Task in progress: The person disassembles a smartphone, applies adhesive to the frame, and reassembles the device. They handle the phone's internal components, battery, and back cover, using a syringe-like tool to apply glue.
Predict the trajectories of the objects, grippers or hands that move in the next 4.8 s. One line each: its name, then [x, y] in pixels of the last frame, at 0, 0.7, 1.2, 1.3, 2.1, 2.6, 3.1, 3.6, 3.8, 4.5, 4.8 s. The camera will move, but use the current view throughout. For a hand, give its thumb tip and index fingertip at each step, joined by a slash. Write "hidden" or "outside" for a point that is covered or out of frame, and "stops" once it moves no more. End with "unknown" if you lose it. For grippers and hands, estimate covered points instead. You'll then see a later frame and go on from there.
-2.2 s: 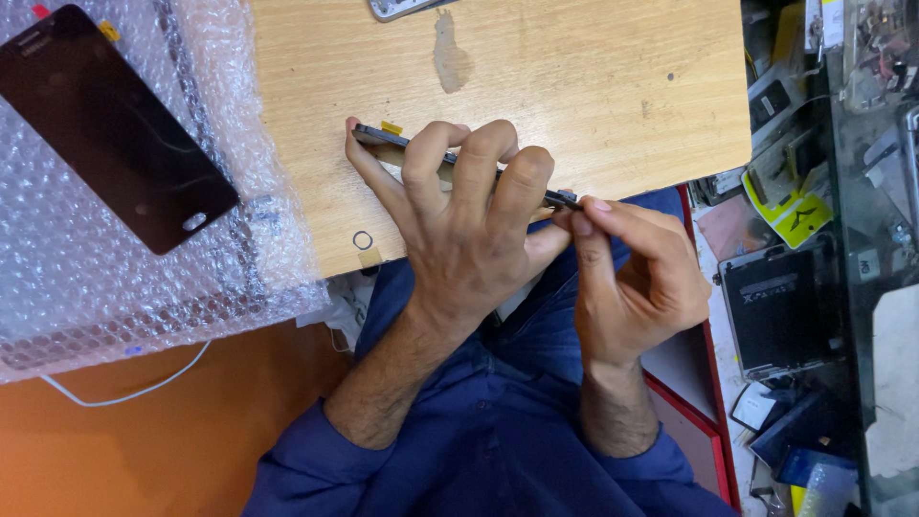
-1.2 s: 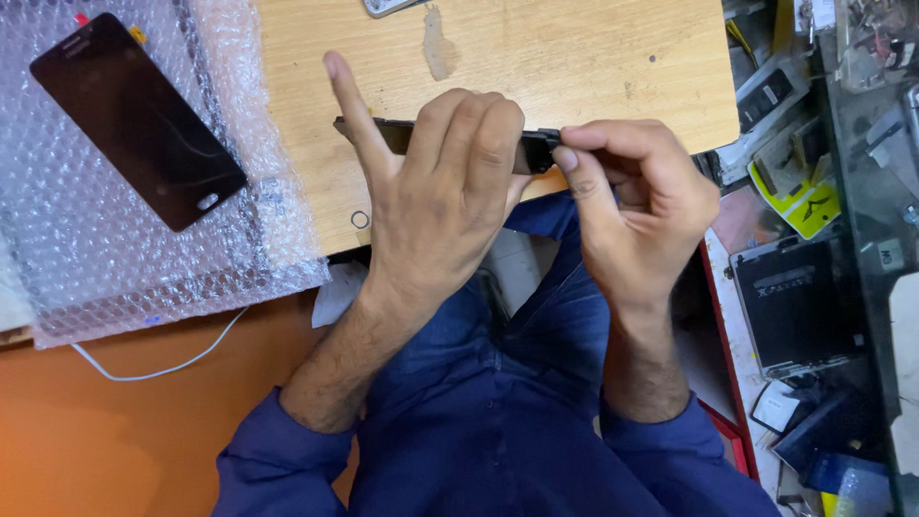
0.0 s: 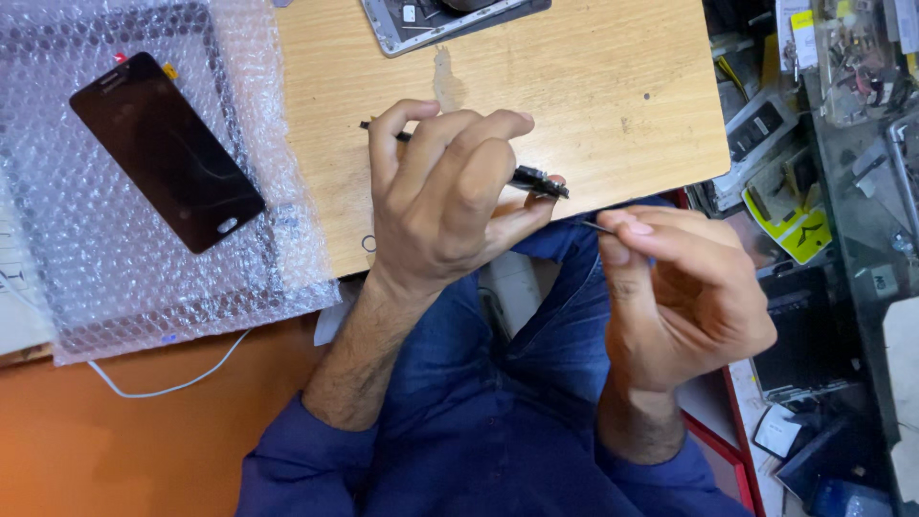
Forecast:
black phone display and frame assembly: [467, 161] [467, 176] [440, 156] [440, 154] [440, 157] [402, 137] [406, 136] [419, 131] [425, 142] [483, 172] [486, 165]
small razor blade: [596, 225] [571, 215] [514, 177] [506, 177] [538, 171] [557, 189] [496, 154] [506, 143] [489, 139] [580, 129] [592, 180]
left hand: [557, 180]/[508, 144] [554, 182]/[426, 156] [521, 175]/[390, 143] [522, 174]/[389, 141] [518, 164]/[383, 132] [460, 167]/[349, 99] [462, 164]/[368, 90] [475, 172]/[373, 97] [458, 159]/[369, 102] [471, 175]/[466, 155] [463, 176]/[464, 151]
right hand: [608, 216]/[637, 224] [585, 213]/[615, 213] [520, 164]/[549, 167] [511, 166]/[536, 166] [544, 160]/[570, 163] [545, 191]/[552, 201] [480, 189]/[491, 168] [485, 174]/[495, 157] [465, 200]/[483, 157] [568, 170]/[570, 141] [610, 181]/[639, 163]

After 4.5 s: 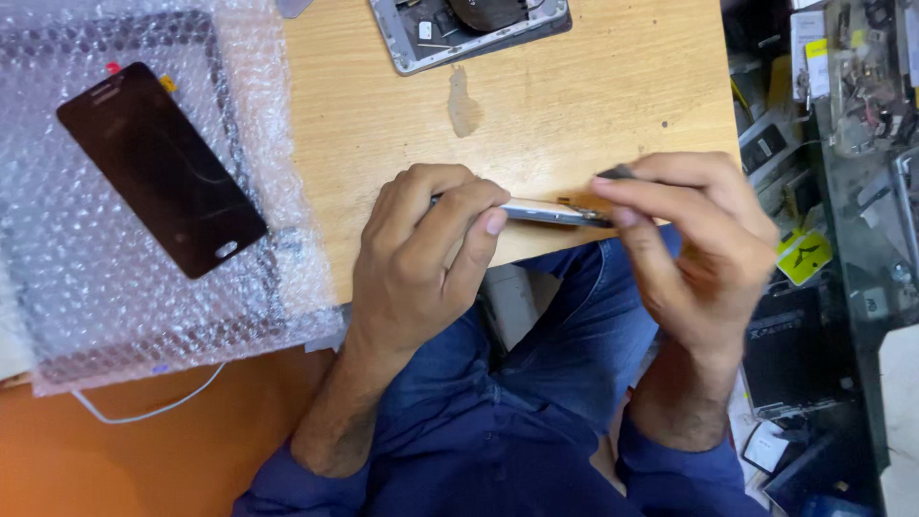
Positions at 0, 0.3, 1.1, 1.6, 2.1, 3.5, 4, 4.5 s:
small razor blade: [617, 172] [622, 220] [596, 217] hidden hidden hidden hidden hidden
left hand: [501, 213]/[498, 193] [491, 212]/[493, 187] [495, 209]/[487, 184] [492, 207]/[483, 192] stops
right hand: [600, 211]/[608, 186] [640, 222]/[673, 208] [602, 215]/[620, 199] [609, 217]/[621, 200] [603, 217]/[615, 208] [604, 219]/[615, 203] [595, 218]/[609, 208] [591, 219]/[605, 207]

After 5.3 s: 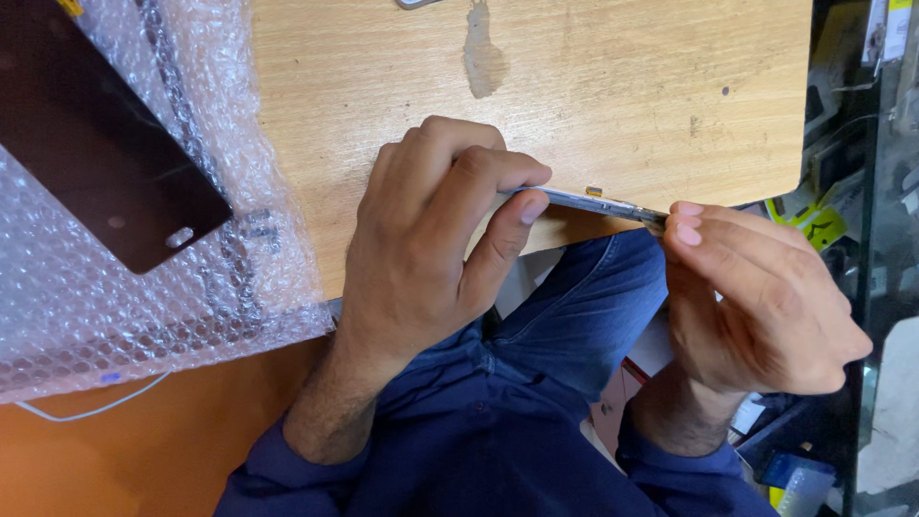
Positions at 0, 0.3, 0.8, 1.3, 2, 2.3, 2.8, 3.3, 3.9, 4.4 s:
black phone display and frame assembly: [551, 197] [550, 197] [549, 200] [505, 194] [501, 194] [563, 238] [600, 203] [605, 184] [610, 159] [607, 154]
left hand: [545, 198]/[528, 180] [543, 199]/[531, 177] [541, 206]/[525, 186] [485, 197]/[509, 138] [512, 212]/[476, 132] [544, 247]/[540, 204] [547, 187]/[522, 118] [533, 167]/[518, 91] [527, 140]/[517, 55] [527, 137]/[507, 59]
right hand: [661, 218]/[687, 221] [652, 218]/[678, 222] [605, 200]/[622, 197] [543, 189]/[544, 188] [569, 216]/[578, 197] [619, 243]/[669, 237] outside unknown

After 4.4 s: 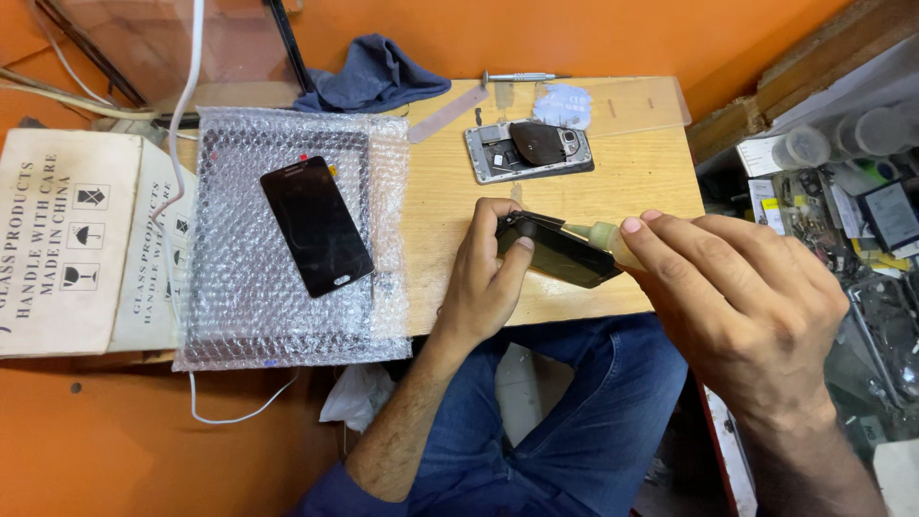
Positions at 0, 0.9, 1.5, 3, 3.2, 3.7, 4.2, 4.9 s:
black phone display and frame assembly: [560, 248] [562, 252] [565, 255] [542, 242] [541, 242] [542, 241] [535, 248] [528, 241]
needle-tip squeeze bottle: [629, 246] [640, 257] [660, 161] [569, 155] stops
left hand: [526, 241]/[517, 212] [526, 242]/[518, 213] [527, 246]/[522, 219] [495, 246]/[509, 224] stops
right hand: [622, 244]/[631, 224] [638, 258]/[653, 236] [649, 162]/[686, 139] [531, 244]/[517, 227] [528, 245]/[516, 226] [525, 245]/[513, 228] [523, 250]/[512, 236] [550, 236]/[521, 224]

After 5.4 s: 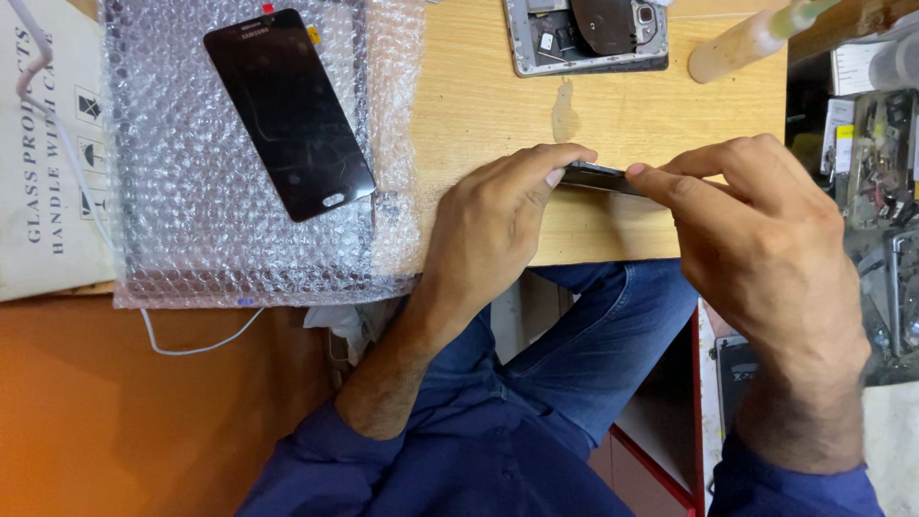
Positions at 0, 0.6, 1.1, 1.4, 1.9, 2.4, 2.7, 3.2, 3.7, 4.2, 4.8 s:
black phone display and frame assembly: [615, 181] [625, 186] [616, 185] [612, 187] [628, 190] [624, 191] [635, 192] [646, 208] [652, 214] [653, 224] [651, 231]
left hand: [559, 176]/[587, 151] [556, 179]/[585, 154] [558, 178]/[584, 158] [562, 178]/[583, 158] [558, 178]/[579, 155] [557, 180]/[580, 155] [561, 176]/[584, 155] [569, 181]/[600, 148] [577, 199]/[626, 204] [575, 214]/[632, 211] [568, 229]/[615, 223]
right hand: [674, 187]/[634, 173] [684, 196]/[643, 182] [678, 197]/[644, 197] [677, 206]/[634, 194] [712, 199]/[677, 191] [710, 205]/[681, 197] [750, 220]/[715, 208] [727, 221]/[709, 223] [739, 247]/[718, 230] [720, 252]/[715, 240] [710, 266]/[715, 259]

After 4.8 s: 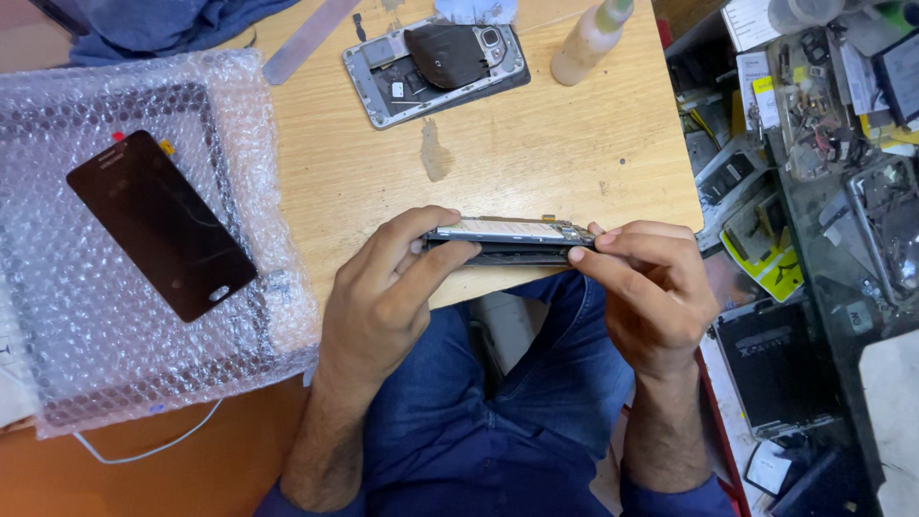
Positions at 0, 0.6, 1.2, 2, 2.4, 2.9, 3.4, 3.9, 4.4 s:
black phone display and frame assembly: [510, 241] [502, 241] [499, 233] [495, 251] [491, 254] [492, 253] [493, 253] [493, 253] [492, 263]
needle-tip squeeze bottle: [590, 42] [590, 42] [607, 30] [660, 313] [615, 302] [627, 305] [626, 306] [598, 294] [638, 312]
left hand: [430, 261]/[465, 245] [447, 264]/[460, 246] [449, 261]/[455, 242] [451, 262]/[453, 248] [451, 260]/[450, 249] [451, 261]/[448, 250] [448, 259]/[445, 251] [442, 254]/[439, 251] [430, 245]/[436, 249]
right hand: [588, 255]/[577, 252] [601, 167]/[593, 158] [554, 51]/[588, 1] [641, 303]/[650, 300] [595, 303]/[595, 299] [608, 308]/[598, 305] [596, 314]/[583, 308] [564, 311]/[546, 299] [622, 316]/[604, 316]

